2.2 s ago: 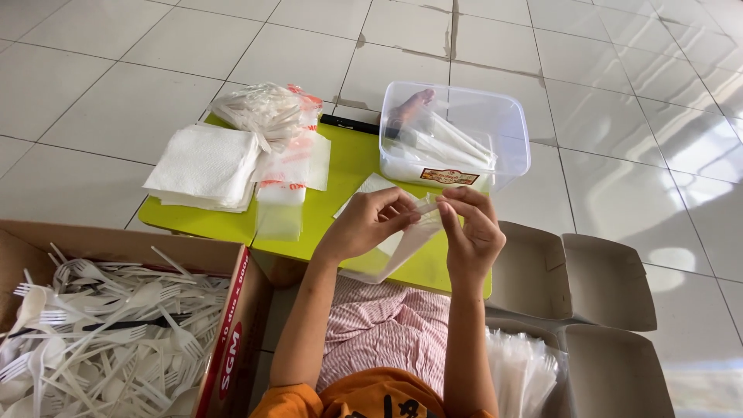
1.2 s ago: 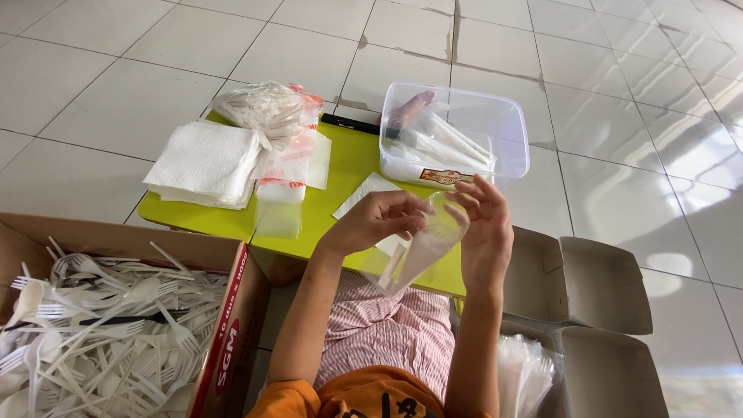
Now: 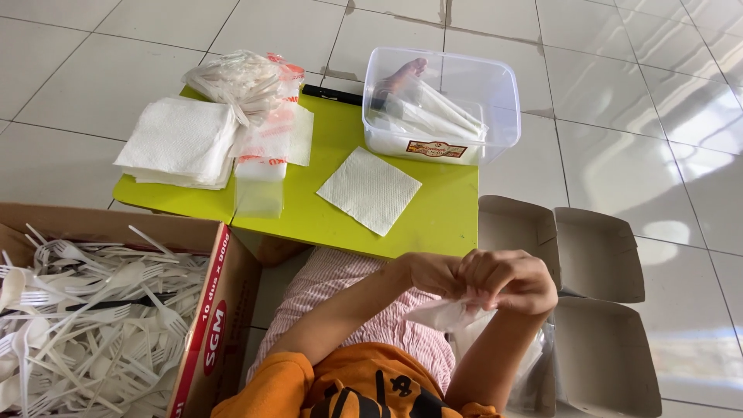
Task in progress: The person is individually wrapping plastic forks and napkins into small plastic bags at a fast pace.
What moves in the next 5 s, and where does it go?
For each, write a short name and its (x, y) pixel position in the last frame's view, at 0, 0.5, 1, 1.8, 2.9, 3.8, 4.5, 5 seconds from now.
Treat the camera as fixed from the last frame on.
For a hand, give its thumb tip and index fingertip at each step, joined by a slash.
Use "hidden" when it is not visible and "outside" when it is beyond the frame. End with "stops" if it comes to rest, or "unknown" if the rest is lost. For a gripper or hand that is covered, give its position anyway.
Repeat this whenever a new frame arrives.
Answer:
bagged fork and napkin: (450, 315) (414, 267) (405, 257) (419, 259) (518, 341) (507, 335) hidden hidden
left hand: (463, 293)/(471, 296) (431, 261)/(437, 269) (421, 249)/(423, 263) (434, 270)/(438, 282) (486, 344)/(486, 345) (496, 375)/(500, 350) (504, 345)/(519, 342) (368, 132)/(374, 108)
right hand: (488, 304)/(485, 303) (481, 283)/(469, 234) (432, 262)/(443, 257) (454, 264)/(498, 188) (533, 329)/(536, 326) (521, 307)/(519, 299) (518, 303)/(514, 301) (424, 113)/(425, 79)

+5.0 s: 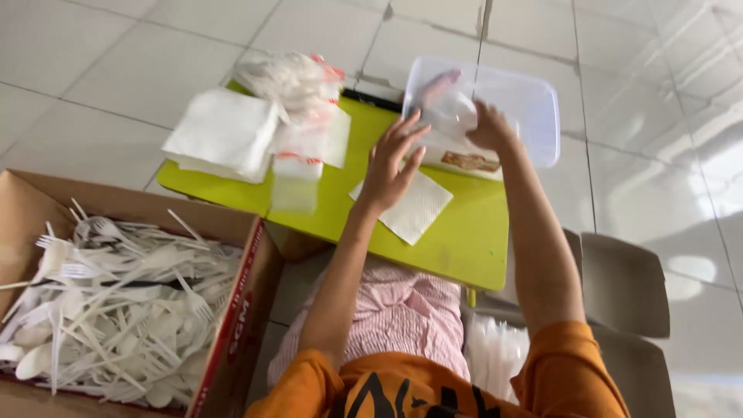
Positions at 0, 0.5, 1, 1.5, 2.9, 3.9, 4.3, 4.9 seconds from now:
bagged fork and napkin: hidden (451, 116) (377, 116) (238, 140) (228, 161) (386, 193) (426, 205) (470, 216)
paper-wrapped toothpick: hidden hidden hidden hidden hidden (448, 119) (458, 150) (478, 189)
left hand: (427, 150)/(436, 127) (434, 160)/(431, 133) (382, 125)/(355, 88) (215, 133)/(216, 132) (198, 147)/(199, 146) (389, 172)/(391, 158) (432, 187)/(435, 171) (457, 198)/(464, 180)
right hand: (468, 131)/(474, 98) (472, 120)/(476, 100) (385, 178)/(393, 123) (344, 168)/(336, 148) (306, 92)/(306, 91) (483, 99)/(484, 91) (489, 131)/(488, 119) (512, 165)/(485, 166)

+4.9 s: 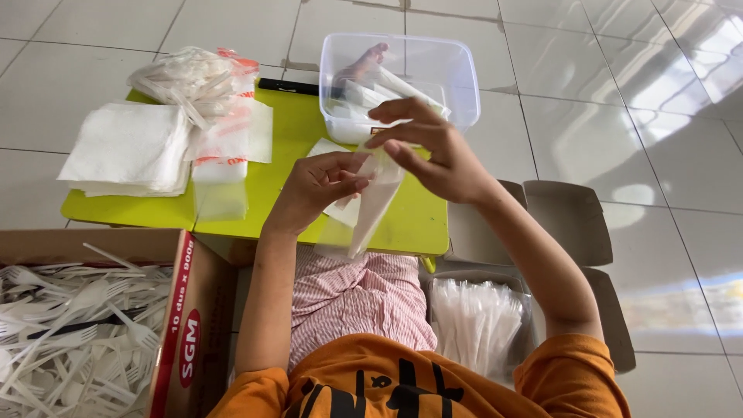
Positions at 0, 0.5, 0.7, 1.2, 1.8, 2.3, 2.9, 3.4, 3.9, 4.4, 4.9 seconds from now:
bagged fork and napkin: (371, 203) (423, 221) (482, 258) (516, 331) (504, 323) hidden hidden hidden hidden hidden hidden
paper-wrapped toothpick: (361, 176) (407, 207) hidden hidden hidden hidden hidden hidden hidden hidden hidden
bagged fork and napkin: hidden hidden hidden hidden hidden hidden hidden (399, 109) (427, 30) (122, 101) (40, 160)
left hand: (360, 187)/(365, 168) (419, 208)/(427, 184) (479, 247)/(483, 226) (487, 367)/(485, 350) (475, 332)/(491, 317) (506, 275)/(531, 276) (344, 137)/(351, 122) (341, 144)/(353, 128) (345, 127)/(338, 100) (123, 108)/(95, 106) (26, 161)/(11, 164)
right hand: (384, 147)/(367, 152) (451, 195)/(442, 184) (510, 243)/(514, 236) (537, 313)/(534, 310) (527, 316)/(530, 303) (536, 287)/(539, 279) (424, 91)/(422, 82) (408, 137)/(409, 124) (417, 74)/(431, 66) (244, 186)/(221, 130) (207, 106)/(211, 104)

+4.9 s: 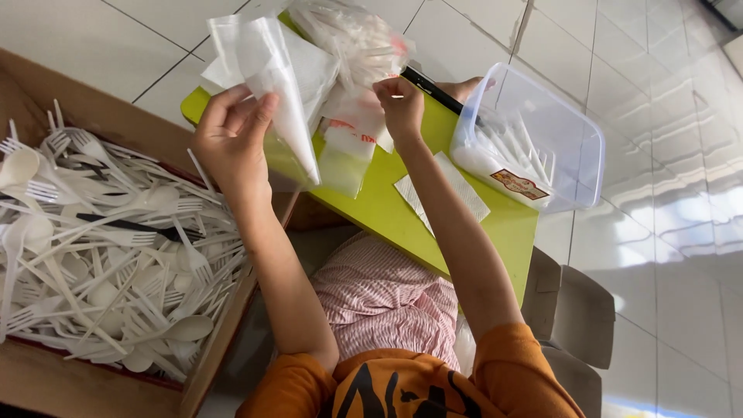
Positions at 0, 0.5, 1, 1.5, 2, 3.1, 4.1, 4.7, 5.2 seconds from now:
bagged fork and napkin: (282, 99) (434, 137) (530, 243) (547, 285) (543, 301) (618, 337) (530, 387) hidden hidden
paper-wrapped toothpick: hidden (549, 125) (627, 277) (593, 300) (579, 300) hidden hidden hidden hidden
left hand: (274, 96)/(251, 88) (425, 145)/(423, 129) (535, 245)/(536, 236) (565, 291)/(567, 285) (568, 307)/(577, 296) (638, 334)/(625, 325) (522, 409)/(515, 407) (541, 193)/(554, 159) (511, 195)/(522, 164)
right hand: (378, 87)/(381, 87) (594, 136)/(601, 131) (657, 301)/(666, 301) (624, 321)/(634, 320) (600, 313)/(589, 305) (582, 333)/(611, 329) (531, 400)/(535, 396) (606, 229)/(625, 218) (529, 179)/(531, 169)

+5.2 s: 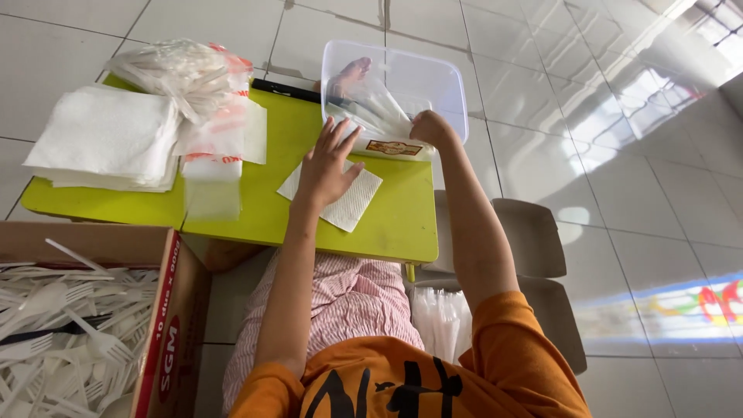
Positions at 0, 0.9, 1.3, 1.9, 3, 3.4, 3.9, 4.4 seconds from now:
bagged fork and napkin: (385, 111) (244, 85) (126, 137) (108, 174) (102, 171) (100, 170) (213, 160) (336, 218)
paper-wrapped toothpick: hidden hidden hidden hidden hidden (192, 91) (262, 114) (422, 206)
left hand: (363, 163)/(362, 128) (238, 98)/(219, 76) (85, 131)/(71, 119) (78, 169)/(58, 149) (73, 170)/(65, 149) (80, 171)/(70, 150) (205, 167)/(209, 148) (341, 212)/(346, 201)
right hand: (410, 136)/(411, 126) (290, 135)/(299, 117) (265, 130)/(255, 124) (177, 87)/(173, 78) (173, 95)/(168, 81) (198, 97)/(203, 81) (309, 116)/(313, 98) (464, 205)/(477, 199)

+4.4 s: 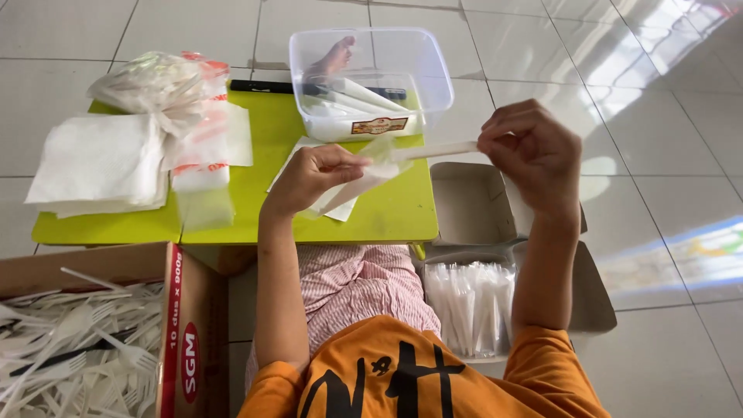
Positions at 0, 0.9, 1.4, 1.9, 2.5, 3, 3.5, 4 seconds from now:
bagged fork and napkin: (358, 180) (389, 214) (381, 207) (388, 204) (517, 256) (484, 272) hidden hidden
paper-wrapped toothpick: (439, 150) (403, 197) (401, 190) hidden hidden hidden hidden hidden
left hand: (361, 173)/(364, 163) (386, 209)/(390, 206) (386, 200)/(390, 199) (398, 200)/(404, 194) (500, 231)/(502, 225) (475, 252)/(477, 249) (454, 164)/(462, 149) (321, 136)/(318, 121)
right hand: (480, 140)/(492, 131) (434, 192)/(440, 183) (443, 182)/(430, 185) (418, 197)/(404, 188) (519, 257)/(527, 224) (498, 274)/(498, 262) (485, 188)/(481, 173) (382, 97)/(386, 78)

